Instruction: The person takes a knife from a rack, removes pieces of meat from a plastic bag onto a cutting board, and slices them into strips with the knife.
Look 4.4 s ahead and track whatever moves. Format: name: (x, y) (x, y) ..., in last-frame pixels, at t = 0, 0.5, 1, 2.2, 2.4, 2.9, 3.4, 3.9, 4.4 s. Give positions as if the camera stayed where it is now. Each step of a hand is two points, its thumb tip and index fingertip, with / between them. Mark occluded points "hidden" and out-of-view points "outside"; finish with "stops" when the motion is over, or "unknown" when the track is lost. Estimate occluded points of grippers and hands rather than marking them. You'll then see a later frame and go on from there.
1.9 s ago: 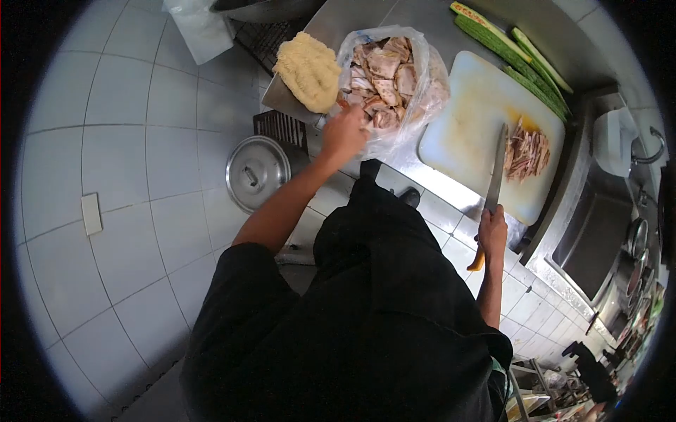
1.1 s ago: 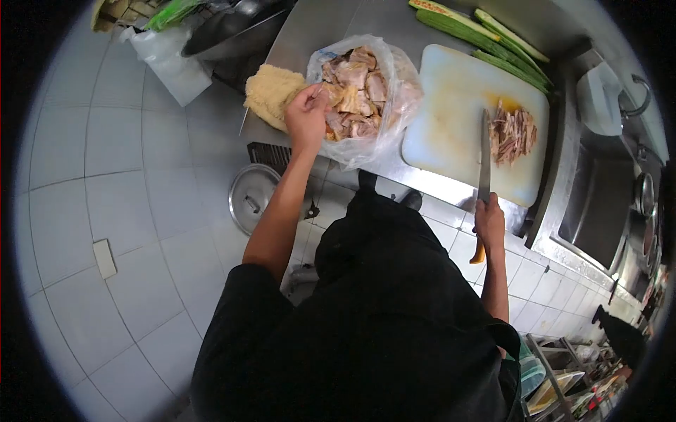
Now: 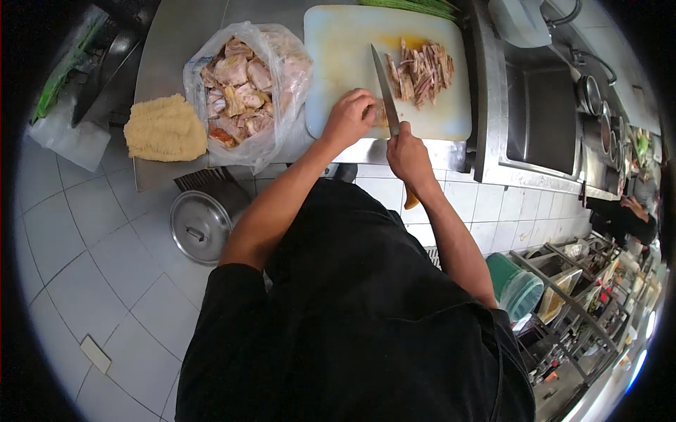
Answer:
long knife with orange handle: (394, 127) (389, 120) (387, 122) (388, 101) (384, 124) (382, 95) (380, 126) (383, 96) (379, 123)
right hand: (392, 139)/(402, 136) (386, 133)/(395, 131) (384, 135)/(394, 132) (384, 108)/(392, 109) (383, 130)/(391, 132) (379, 105)/(387, 102) (380, 134)/(387, 135) (381, 102)/(387, 105) (379, 130)/(385, 133)

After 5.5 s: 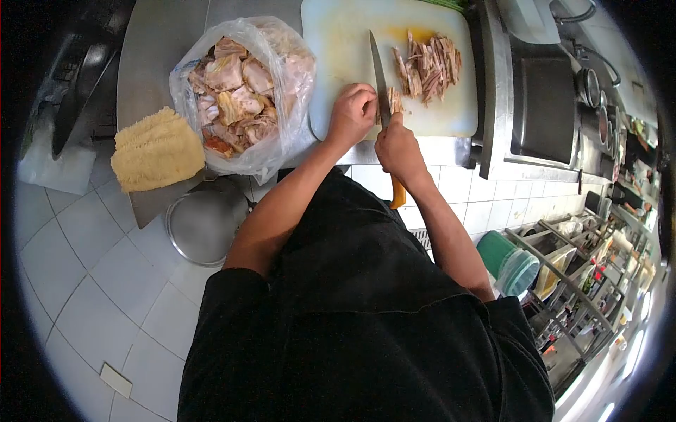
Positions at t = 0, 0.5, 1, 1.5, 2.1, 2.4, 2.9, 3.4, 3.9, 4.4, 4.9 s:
long knife with orange handle: (386, 119) (382, 111) (394, 106) (408, 107) (410, 107) (411, 107) (408, 108) (409, 108) (409, 108) (404, 113) (389, 109)
pale pink piece of meat: (207, 110) (207, 110) (207, 110) (207, 110) (209, 112) (207, 133) (350, 90) (375, 77) (376, 69) (374, 106) (369, 108)
left hand: (374, 99)/(373, 97) (374, 104)/(375, 102) (370, 113)/(373, 103) (230, 151)/(222, 141) (223, 134)/(210, 127) (199, 142)/(203, 134) (339, 86)/(346, 75) (367, 112)/(365, 90) (379, 80)/(374, 59) (372, 101)/(369, 91) (370, 107)/(373, 99)
right hand: (383, 135)/(392, 129) (378, 127)/(389, 122) (391, 124)/(398, 111) (409, 117)/(415, 112) (409, 117)/(414, 110) (408, 117)/(413, 111) (409, 120)/(414, 109) (411, 123)/(414, 114) (412, 120)/(413, 113) (406, 126)/(413, 124) (391, 120)/(399, 116)

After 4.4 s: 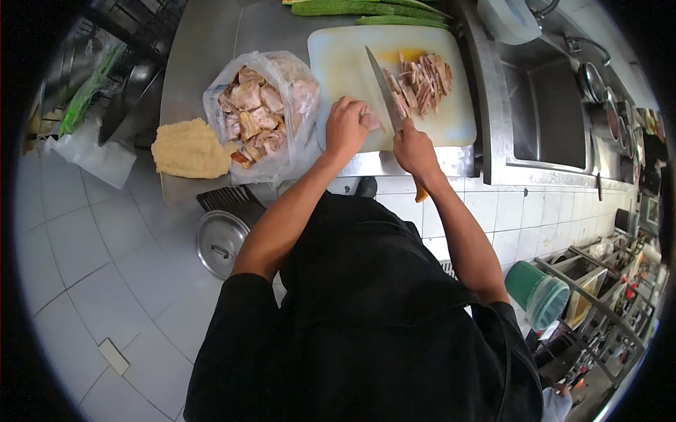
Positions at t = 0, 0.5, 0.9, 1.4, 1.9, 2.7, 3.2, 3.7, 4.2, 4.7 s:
long knife with orange handle: (396, 123) (382, 121) (381, 124) (376, 112) (384, 114) (373, 99) (373, 121) (371, 110) (380, 94) (371, 125)
left hand: (366, 115)/(363, 107) (365, 121)/(367, 113) (364, 122)/(365, 114) (364, 120)/(364, 114) (360, 118)/(360, 111) (361, 120)/(360, 113) (357, 118)/(357, 112) (359, 120)/(359, 115) (360, 121)/(360, 119) (351, 122)/(350, 116)
right hand: (398, 135)/(406, 133) (384, 130)/(393, 127) (381, 130)/(389, 126) (374, 123)/(382, 121) (383, 119)/(390, 118) (372, 108)/(381, 104) (371, 130)/(380, 126) (368, 118)/(378, 116) (378, 104)/(387, 100) (370, 134)/(377, 133)

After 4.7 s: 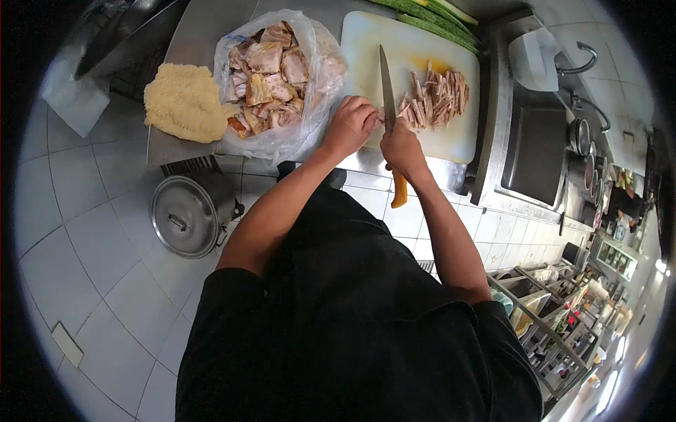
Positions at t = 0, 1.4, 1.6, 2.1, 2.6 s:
long knife with orange handle: (391, 126) (385, 122) (383, 120) (386, 120) (387, 108)
right hand: (389, 134)/(394, 134) (383, 128)/(390, 129) (378, 129)/(386, 130) (381, 127)/(389, 128) (383, 116)/(389, 118)

